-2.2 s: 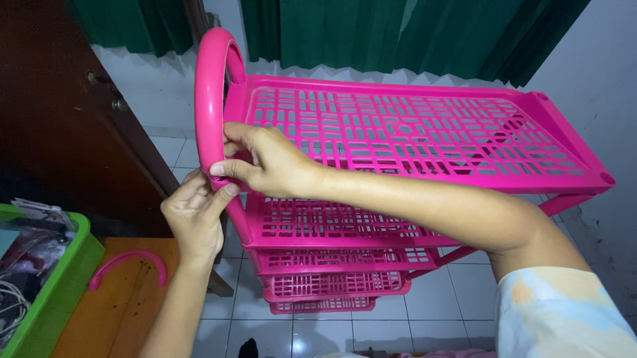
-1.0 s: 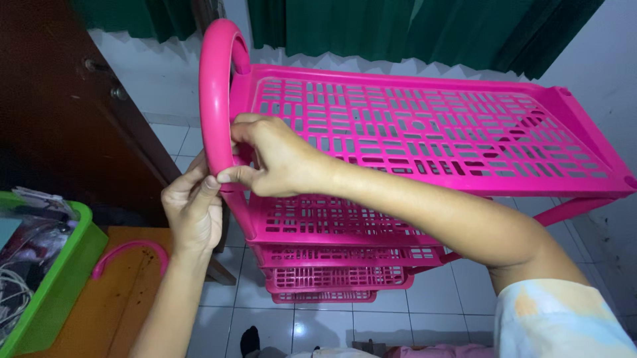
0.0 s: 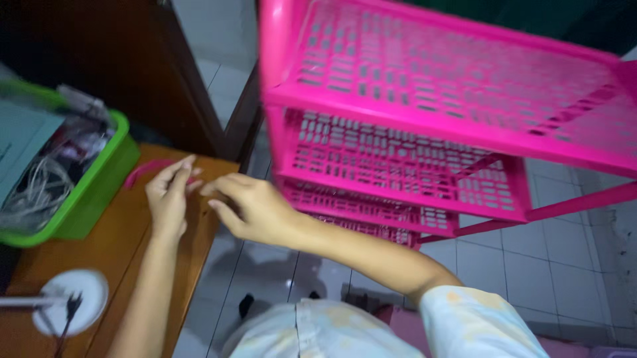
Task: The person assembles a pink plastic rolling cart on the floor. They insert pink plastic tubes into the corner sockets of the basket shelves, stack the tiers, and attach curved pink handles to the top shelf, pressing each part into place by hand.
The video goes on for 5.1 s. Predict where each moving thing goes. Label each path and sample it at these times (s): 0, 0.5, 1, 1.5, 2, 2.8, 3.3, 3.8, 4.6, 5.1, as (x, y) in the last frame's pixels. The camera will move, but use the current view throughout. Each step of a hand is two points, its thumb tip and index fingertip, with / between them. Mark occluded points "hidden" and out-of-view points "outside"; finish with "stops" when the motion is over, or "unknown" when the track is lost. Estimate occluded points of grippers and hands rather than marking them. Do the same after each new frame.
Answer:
curved pink plastic handle: (157, 163) (157, 163) (157, 163) (158, 164) (148, 169) (501, 178) outside outside outside outside
left hand: (188, 168)/(191, 160) (170, 241)/(168, 237) (153, 247)/(153, 241) (154, 240)/(157, 237) (135, 217)/(91, 196) (441, 227)/(457, 192) (589, 207)/(623, 147) (548, 141)/(569, 83) (554, 139)/(563, 89) (587, 137)/(567, 90)
right hand: (213, 205)/(207, 191) (201, 215)/(188, 172) (181, 197)/(177, 178) (179, 211)/(184, 204) (200, 243)/(198, 226) (499, 251)/(515, 232) (635, 231)/(628, 208) outside outside outside

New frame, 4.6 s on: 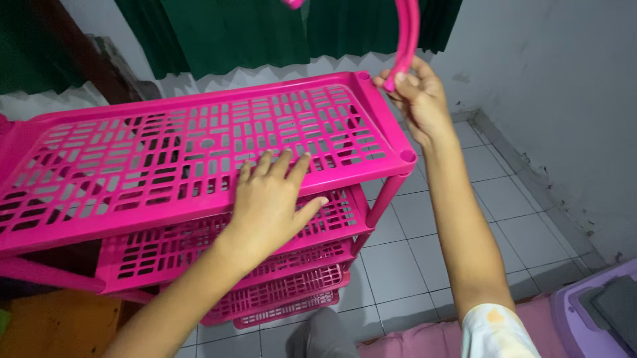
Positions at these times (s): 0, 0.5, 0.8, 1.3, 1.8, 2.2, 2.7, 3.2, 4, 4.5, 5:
curved pink plastic handle: (406, 12) (371, 8) (329, 5) (256, 11) (261, 23) (256, 27) (263, 31) (276, 35) (282, 34) (307, 46) (314, 50)
left hand: (321, 202)/(303, 153) (343, 192)/(309, 152) (326, 161)/(285, 153) (333, 129)/(277, 118) (313, 112)/(301, 110) (311, 119)/(295, 113) (322, 127)/(302, 121) (329, 137)/(309, 125) (340, 142)/(325, 131) (367, 156)/(356, 152) (380, 157)/(369, 153)
right hand: (398, 73)/(399, 59) (375, 66)/(374, 47) (353, 53)/(346, 28) (348, 54)/(331, 36) (345, 52)/(321, 35) (347, 59)/(323, 50) (345, 65)/(322, 53) (350, 68)/(332, 50) (352, 64)/(331, 53) (352, 69)/(333, 56) (359, 66)/(336, 55)

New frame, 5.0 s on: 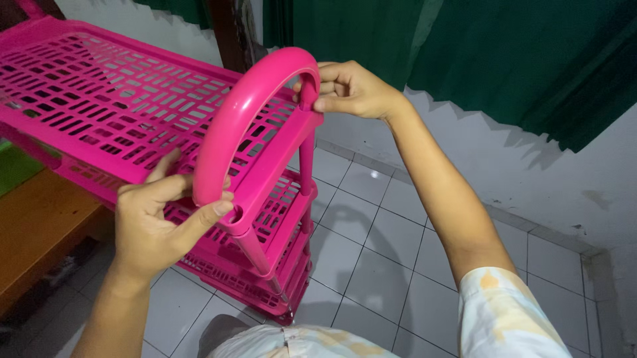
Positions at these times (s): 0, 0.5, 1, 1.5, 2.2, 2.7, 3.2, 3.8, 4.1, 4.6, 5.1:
curved pink plastic handle: (267, 71) (261, 73) (271, 69) (273, 62) (268, 68) (278, 77) (287, 85) (295, 88) (292, 83) (277, 89) (268, 111)
left hand: (227, 203)/(221, 192) (227, 209)/(223, 195) (242, 218)/(233, 194) (241, 202)/(239, 179) (236, 218)/(236, 191) (245, 207)/(238, 178) (250, 201)/(247, 162) (259, 203)/(264, 165) (255, 208)/(257, 174) (196, 209)/(200, 165) (149, 198)/(152, 154)
right hand: (317, 109)/(298, 88) (310, 111)/(292, 89) (314, 102)/(314, 61) (258, 201)/(243, 172) (242, 204)/(242, 183) (250, 201)/(250, 182) (258, 213)/(257, 188) (265, 208)/(267, 182) (266, 200)/(273, 180) (271, 206)/(278, 189) (282, 223)/(288, 209)

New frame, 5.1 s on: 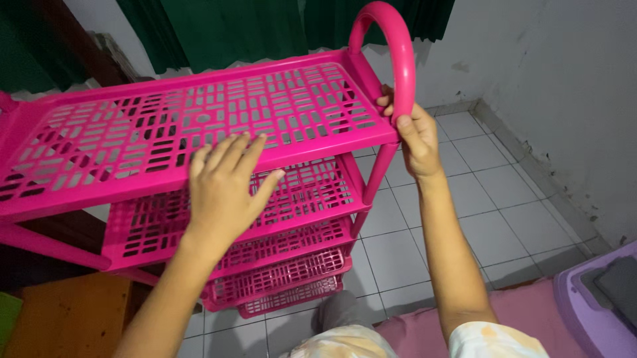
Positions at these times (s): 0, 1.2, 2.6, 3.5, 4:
left hand: (280, 174)/(260, 137) (116, 207)/(104, 185) outside (109, 203)/(87, 171) (119, 208)/(86, 172)
right hand: (402, 117)/(387, 115) (396, 141)/(418, 120) (283, 150)/(284, 139) stops

